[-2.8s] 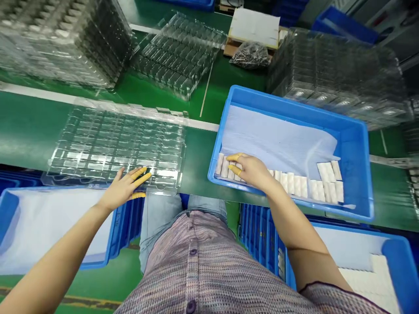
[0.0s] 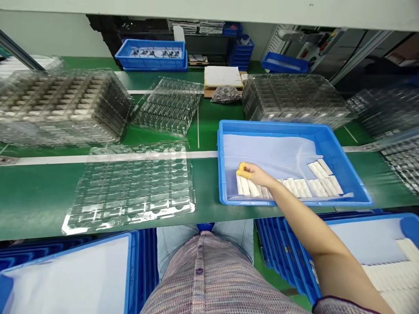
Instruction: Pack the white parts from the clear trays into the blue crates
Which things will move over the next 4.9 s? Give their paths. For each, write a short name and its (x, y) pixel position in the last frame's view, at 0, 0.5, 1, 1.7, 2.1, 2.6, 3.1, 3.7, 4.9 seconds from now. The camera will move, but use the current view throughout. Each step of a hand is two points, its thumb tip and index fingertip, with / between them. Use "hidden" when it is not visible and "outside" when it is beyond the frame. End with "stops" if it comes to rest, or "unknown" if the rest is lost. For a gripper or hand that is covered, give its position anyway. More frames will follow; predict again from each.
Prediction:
white curved plastic part: (317, 170) (317, 170) (318, 169) (320, 169) (322, 160) (220, 175) (181, 198) (170, 196) (154, 191)
white curved plastic part: hidden (229, 225) (235, 213) (232, 211) (228, 204) (211, 181) (171, 195) (160, 200) (140, 194)
white curved plastic part: hidden (220, 226) (229, 210) (227, 211) (222, 204) (206, 183) (163, 199) (154, 202) (131, 193)
white curved plastic part: hidden (216, 226) (224, 208) (223, 209) (218, 203) (202, 184) (159, 204) (149, 206) (125, 194)
white curved plastic part: hidden (212, 221) (220, 204) (219, 205) (214, 200) (199, 185) (153, 205) (144, 206) (120, 194)
right hand: (235, 173)/(245, 174) (204, 207)/(214, 202) (310, 167)/(311, 166) (318, 175)/(325, 172) (319, 168)/(324, 169) (215, 183)/(218, 181) (178, 199)/(175, 196) (172, 203)/(171, 192) (160, 207)/(169, 204)

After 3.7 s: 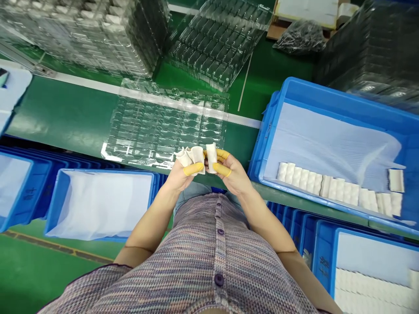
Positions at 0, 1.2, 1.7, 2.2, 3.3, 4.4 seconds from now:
white curved plastic part: (211, 157) (199, 146) (204, 156) (201, 150) (204, 164) (202, 165)
white curved plastic part: (198, 158) (183, 144) (186, 147) (182, 143) (176, 144) (216, 150)
white curved plastic part: (191, 158) (175, 141) (178, 143) (175, 143) (172, 151) (192, 147)
white curved plastic part: (186, 160) (168, 140) (172, 143) (169, 141) (168, 150) (184, 150)
white curved plastic part: (181, 159) (163, 138) (167, 141) (164, 139) hidden (178, 149)
left hand: (205, 164)/(201, 158) (188, 153)/(191, 142) (191, 156)/(192, 146) (187, 152)/(192, 141) (181, 143)/(176, 143) (207, 152)/(199, 147)
right hand: (211, 164)/(208, 153) (200, 165)/(208, 165) (213, 155)/(206, 164) (208, 162)/(211, 154) (211, 166)/(207, 164) (207, 160)/(214, 152)

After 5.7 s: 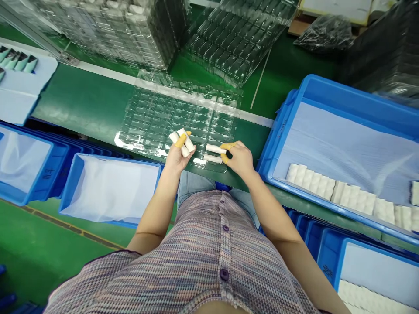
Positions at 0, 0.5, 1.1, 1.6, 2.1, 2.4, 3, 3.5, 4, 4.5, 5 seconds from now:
white curved plastic part: (186, 140) (202, 146) (207, 143) (220, 136) (215, 143) stops
white curved plastic part: (180, 144) (187, 144) (192, 139) (184, 139) (192, 141) (204, 146) (209, 144) (220, 130) (217, 135) (214, 135) (214, 135)
white curved plastic part: (176, 140) (184, 142) (188, 136) (184, 136) (182, 136) (189, 140) (194, 136) (186, 136) (186, 136) (198, 140) (201, 143)
left hand: (187, 131)/(188, 134) (199, 142)/(198, 138) (202, 141)/(211, 128) (182, 121)/(192, 129) (191, 128)/(193, 130) (201, 136)/(206, 131) (205, 133)/(213, 129) (181, 119)/(195, 121) (179, 126)/(188, 126) (192, 131)/(196, 122) (202, 134)/(209, 122)
right hand: (224, 154)/(221, 149) (212, 150)/(208, 152) (219, 151)/(214, 151) (222, 147)/(224, 142) (221, 146)/(216, 146) (206, 155)/(206, 154) (220, 152)/(214, 150) (222, 141)/(226, 136) (225, 139)/(221, 135) (208, 148)/(205, 148) (213, 155)/(215, 154)

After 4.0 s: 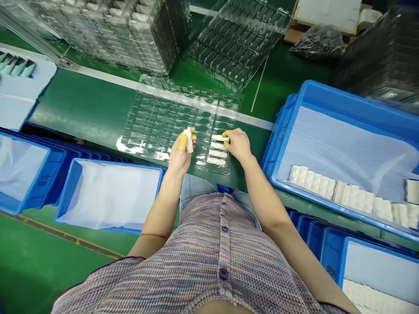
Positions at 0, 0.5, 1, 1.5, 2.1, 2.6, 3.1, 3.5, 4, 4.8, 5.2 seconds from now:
white curved plastic part: (189, 140) (202, 144) (206, 146) (211, 152) (212, 141) (218, 131) (207, 130) stops
bunch of white plastic parts: (404, 215) (404, 215) (404, 215) (404, 215) (404, 215) (404, 215) (404, 215) (404, 215) (411, 216) (416, 214) (414, 210)
left hand: (183, 130)/(191, 130) (198, 136)/(200, 126) (209, 138)/(214, 126) (217, 143)/(213, 136) (196, 135)/(201, 126) (211, 147)/(207, 139) (194, 146)/(187, 134) (194, 147)/(189, 133) (224, 154)/(224, 137) (226, 161)/(228, 152) (228, 164)/(230, 156)
right hand: (227, 142)/(223, 138) (212, 151)/(209, 151) (219, 158)/(220, 157) (214, 161)/(209, 154) (214, 147)/(214, 141) (227, 133)/(221, 131) (290, 172)/(280, 169) outside (405, 220)/(410, 212) (399, 221)/(405, 217) (392, 216)/(406, 212)

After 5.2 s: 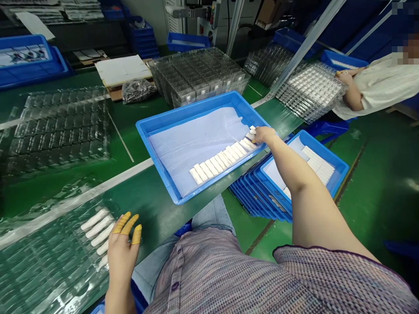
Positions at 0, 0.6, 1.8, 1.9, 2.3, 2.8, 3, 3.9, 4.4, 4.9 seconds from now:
bunch of white plastic parts: (251, 133) (253, 129) (177, 183) (176, 183) (174, 184) (173, 185) (173, 184) (190, 172) (170, 178) (138, 202)
left hand: (138, 227)/(137, 216) (140, 225)/(140, 216) (171, 170)/(175, 169) (170, 173)/(173, 171) (169, 172)/(171, 171) (168, 173)/(171, 172) (170, 175)/(170, 173) (197, 163)/(189, 161) (161, 164)/(168, 165) (145, 201)/(144, 184)
right hand: (253, 142)/(254, 134) (254, 137)/(256, 130) (253, 147)/(252, 142) (252, 145)/(252, 140) (248, 149)/(248, 144) (247, 149)/(248, 145) (247, 147)/(248, 143) (199, 176)/(197, 167) (243, 154)/(244, 149) (221, 149)/(219, 144)

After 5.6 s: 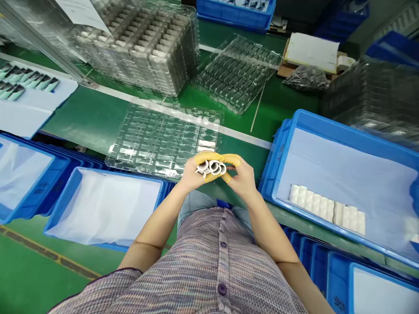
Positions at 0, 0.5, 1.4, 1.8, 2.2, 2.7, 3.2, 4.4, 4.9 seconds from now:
bunch of white plastic parts: (211, 167) (216, 172) (224, 176) (238, 170) (223, 174) (196, 170) (178, 159) (184, 167) (195, 167)
white curved plastic part: (222, 168) (226, 173) (243, 140) (243, 140) (243, 140) (236, 142) (215, 164) (210, 172) (211, 178)
left hand: (222, 173)/(214, 159) (227, 178)/(223, 167) (231, 187)/(233, 161) (239, 176)/(238, 153) (231, 190)/(229, 174) (207, 172)/(202, 163) (190, 164)/(188, 155) (199, 184)/(198, 168) (204, 185)/(205, 169)
right hand: (219, 171)/(217, 164) (225, 156)/(216, 160) (220, 162)/(222, 161) (231, 167)/(241, 155) (223, 179)/(215, 163) (237, 145)/(234, 137) (216, 158)/(214, 156) (209, 181)/(215, 171) (221, 173)/(209, 174)

